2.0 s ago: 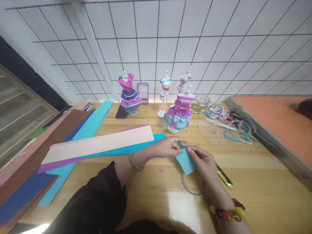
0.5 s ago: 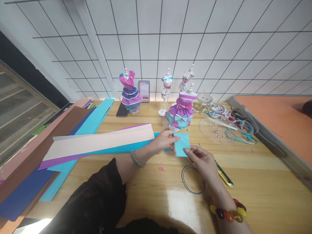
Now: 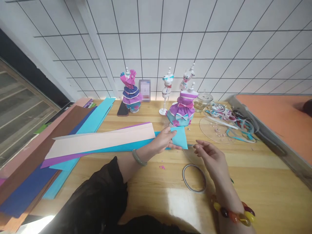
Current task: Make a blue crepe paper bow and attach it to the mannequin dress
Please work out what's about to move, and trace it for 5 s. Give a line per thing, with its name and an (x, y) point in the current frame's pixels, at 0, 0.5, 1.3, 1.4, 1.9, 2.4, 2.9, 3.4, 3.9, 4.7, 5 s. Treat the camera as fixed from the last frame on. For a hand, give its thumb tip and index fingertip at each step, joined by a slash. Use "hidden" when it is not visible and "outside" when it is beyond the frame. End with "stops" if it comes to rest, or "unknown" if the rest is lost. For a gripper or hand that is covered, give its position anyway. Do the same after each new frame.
small light blue crepe paper piece: (179, 138) (182, 137) (179, 130) (178, 130) (179, 131) (179, 131) (181, 135) (181, 134) (181, 134) (184, 137) (184, 137)
yellow and black thread snips: (220, 167) (215, 163) (202, 156) (200, 155) (196, 150) (198, 150) (199, 152) stops
left hand: (179, 132)/(177, 134) (180, 131)/(178, 132) (173, 126)/(174, 127) (173, 126)/(174, 126) (174, 126)/(173, 128) (174, 127)/(175, 127) (179, 129)/(177, 131) (179, 130)/(179, 131) (179, 131)/(180, 132) (182, 132)/(181, 134) (182, 132)/(180, 135)
right hand: (196, 146)/(196, 142) (218, 169)/(216, 167) (201, 163)/(205, 153) (199, 162)/(203, 151) (196, 158)/(200, 146) stops

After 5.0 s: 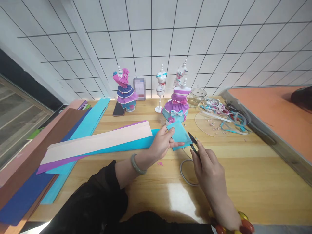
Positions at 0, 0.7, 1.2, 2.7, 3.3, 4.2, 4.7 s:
small light blue crepe paper piece: (179, 133) (181, 134) (181, 134) (183, 139) (184, 139) (184, 140) (181, 134)
yellow and black thread snips: (194, 146) (194, 144) (194, 144) (196, 145) (195, 144) (196, 145) (208, 154)
left hand: (177, 129)/(175, 131) (179, 129)/(178, 131) (179, 130)/(176, 133) (184, 133)/(177, 138) (184, 134)/(176, 139) (183, 136)/(180, 140) (181, 132)/(179, 131)
right hand: (193, 154)/(196, 141) (193, 154)/(196, 140) (193, 153)/(196, 140) (195, 154)/(197, 139) (196, 155)/(197, 140) (195, 155)/(197, 140) (202, 159)/(207, 148)

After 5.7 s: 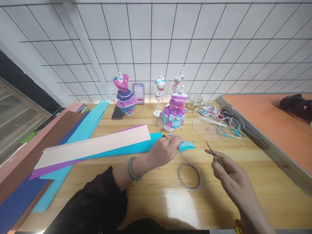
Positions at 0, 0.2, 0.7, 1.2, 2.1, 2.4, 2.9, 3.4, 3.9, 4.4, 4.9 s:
small light blue crepe paper piece: (187, 146) (188, 147) (189, 151) (204, 137) (186, 138) (182, 139) (179, 136) (177, 136) (178, 140) stops
yellow and black thread snips: (215, 157) (217, 160) (203, 154) (222, 147) (206, 139) (202, 141) (189, 157) (188, 156) stops
left hand: (176, 146)/(183, 142) (178, 147)/(184, 145) (183, 151)/(190, 146) (185, 145)/(181, 136) (186, 144)/(190, 146) (183, 143)/(185, 143) (180, 138)/(182, 141) (180, 137)/(182, 141) (186, 144)/(187, 150) stops
right hand: (210, 161)/(207, 152) (202, 159)/(203, 151) (195, 155)/(193, 151) (211, 145)/(218, 159) (197, 138)/(201, 151) (194, 141)/(196, 150) (193, 156)/(185, 163) (192, 155)/(183, 162) (193, 153)/(183, 161) (192, 153)/(184, 161) (191, 153)/(185, 163)

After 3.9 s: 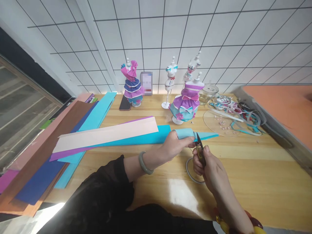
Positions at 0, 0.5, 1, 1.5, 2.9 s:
yellow and black thread snips: (200, 150) (199, 150) (199, 149) (199, 149) (227, 146)
right hand: (205, 148)/(193, 155) (203, 148)/(194, 155) (203, 147)/(195, 157) (202, 147)/(195, 157) (229, 149)/(231, 148)

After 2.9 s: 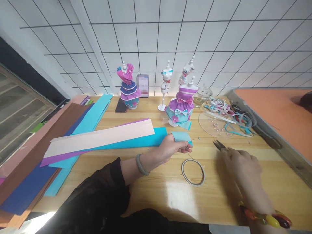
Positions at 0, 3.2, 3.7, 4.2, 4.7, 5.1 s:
small light blue crepe paper piece: (182, 137) (173, 170) stops
yellow and black thread snips: (221, 147) (223, 158) stops
long pale pink crepe paper strip: (101, 138) (101, 138) (101, 138) (100, 138) (92, 145) (107, 145)
long purple crepe paper strip: (58, 159) (58, 159) (58, 159) (58, 159) (127, 146) (119, 136)

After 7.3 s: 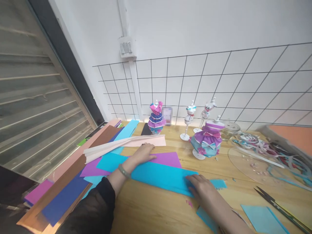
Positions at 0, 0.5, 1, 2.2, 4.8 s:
long purple crepe paper strip: (156, 159) (161, 160) (131, 136) (141, 193) hidden
left hand: (154, 156)/(154, 149) (158, 160)/(157, 156) (131, 125)/(130, 126) (165, 196)/(166, 200) (98, 160)/(98, 156)
right hand: (193, 186)/(184, 180) (193, 186)/(182, 177) (191, 185)/(183, 183) (195, 174)/(187, 178) unknown

